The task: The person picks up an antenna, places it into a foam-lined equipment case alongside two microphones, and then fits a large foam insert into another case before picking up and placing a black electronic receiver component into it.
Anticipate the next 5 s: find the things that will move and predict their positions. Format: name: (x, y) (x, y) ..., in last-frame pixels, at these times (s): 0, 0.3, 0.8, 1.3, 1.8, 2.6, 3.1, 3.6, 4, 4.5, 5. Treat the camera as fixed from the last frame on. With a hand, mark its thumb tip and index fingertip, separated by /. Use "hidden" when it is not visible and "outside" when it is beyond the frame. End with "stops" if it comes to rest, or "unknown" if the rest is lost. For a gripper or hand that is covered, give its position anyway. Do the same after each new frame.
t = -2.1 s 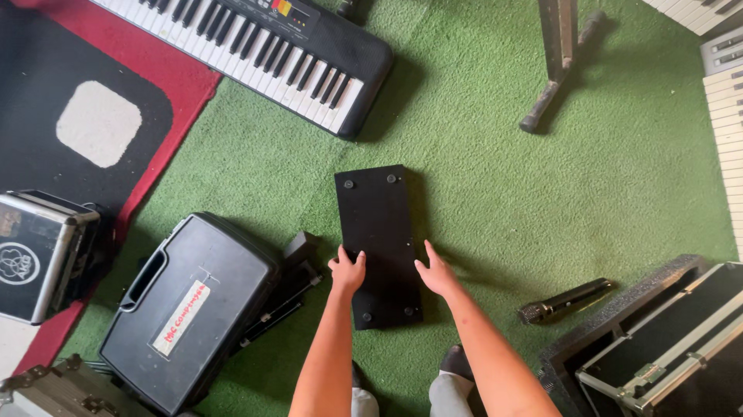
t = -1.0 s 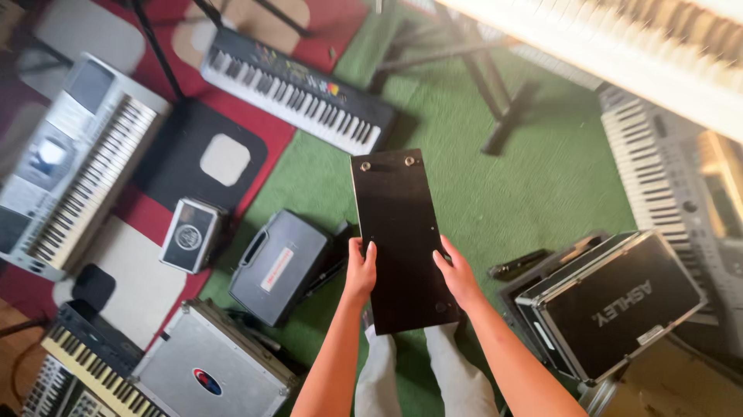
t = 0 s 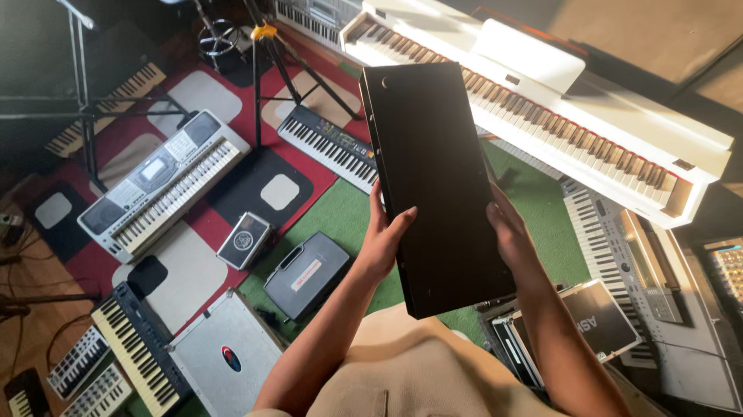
black wireless microphone receiver: (438, 189) (436, 193) (421, 188) (441, 205) (456, 174) (451, 187) (434, 194) (419, 194) (396, 206) (336, 226) (272, 219)
left hand: (411, 212)/(384, 174) (405, 214)/(383, 176) (397, 206)/(384, 180) (409, 208)/(400, 183) (429, 235)/(417, 211) (389, 266)/(424, 270) (383, 265)/(388, 258) (360, 262)/(367, 258) (380, 248)/(385, 244) (317, 264)/(312, 257) (269, 254)/(255, 244)
right hand: (488, 205)/(483, 180) (487, 213)/(485, 190) (470, 211)/(481, 191) (477, 186)/(480, 175) (483, 185)/(495, 169) (485, 190)/(485, 170) (473, 206)/(464, 200) (502, 189)/(489, 182) (477, 201)/(462, 194) (421, 191)/(411, 196) (355, 198)/(347, 195)

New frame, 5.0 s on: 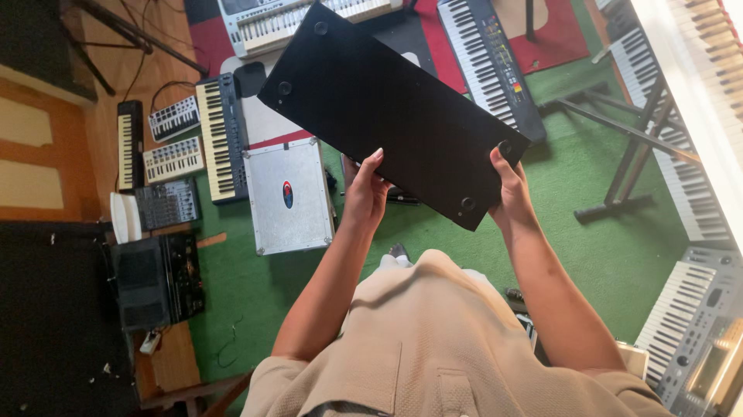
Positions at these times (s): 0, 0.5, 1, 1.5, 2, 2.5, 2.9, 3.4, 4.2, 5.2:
black wireless microphone receiver: (392, 117) (366, 108) (331, 116) (297, 189) (279, 299) (238, 375) (226, 411) outside outside outside
left hand: (376, 156)/(364, 135) (350, 139)/(339, 121) (347, 149)/(327, 148) (321, 227)/(299, 226) (308, 336)/(277, 331) outside outside outside outside outside
right hand: (500, 152)/(486, 139) (438, 117)/(426, 125) (382, 112)/(374, 122) (321, 186)/(290, 136) (287, 282)/(191, 261) (260, 352)/(204, 366) (239, 373)/(199, 387) (190, 386)/outside outside outside

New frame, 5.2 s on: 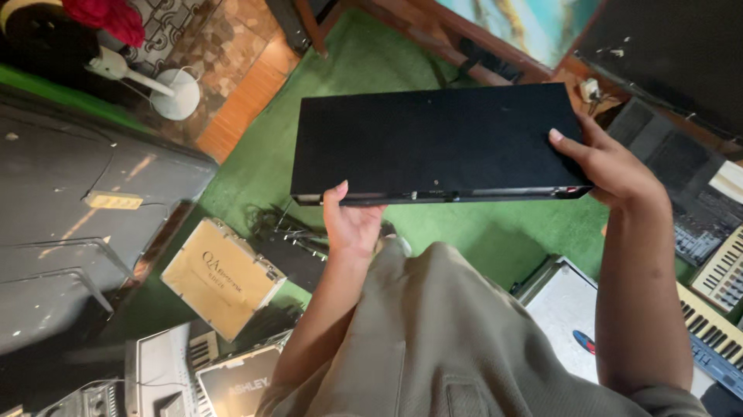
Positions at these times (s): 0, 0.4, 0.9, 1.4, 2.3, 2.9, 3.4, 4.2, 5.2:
black wireless microphone receiver: (439, 144) (403, 102) (403, 65) (405, 32) outside outside outside outside outside
left hand: (342, 184)/(360, 169) (282, 146)/(305, 127) (253, 98)/(283, 87) (295, 55)/(293, 53) outside outside outside outside outside
right hand: (546, 135)/(573, 111) (514, 104)/(520, 81) (516, 52)/(531, 23) (514, 3)/outside outside outside outside outside outside

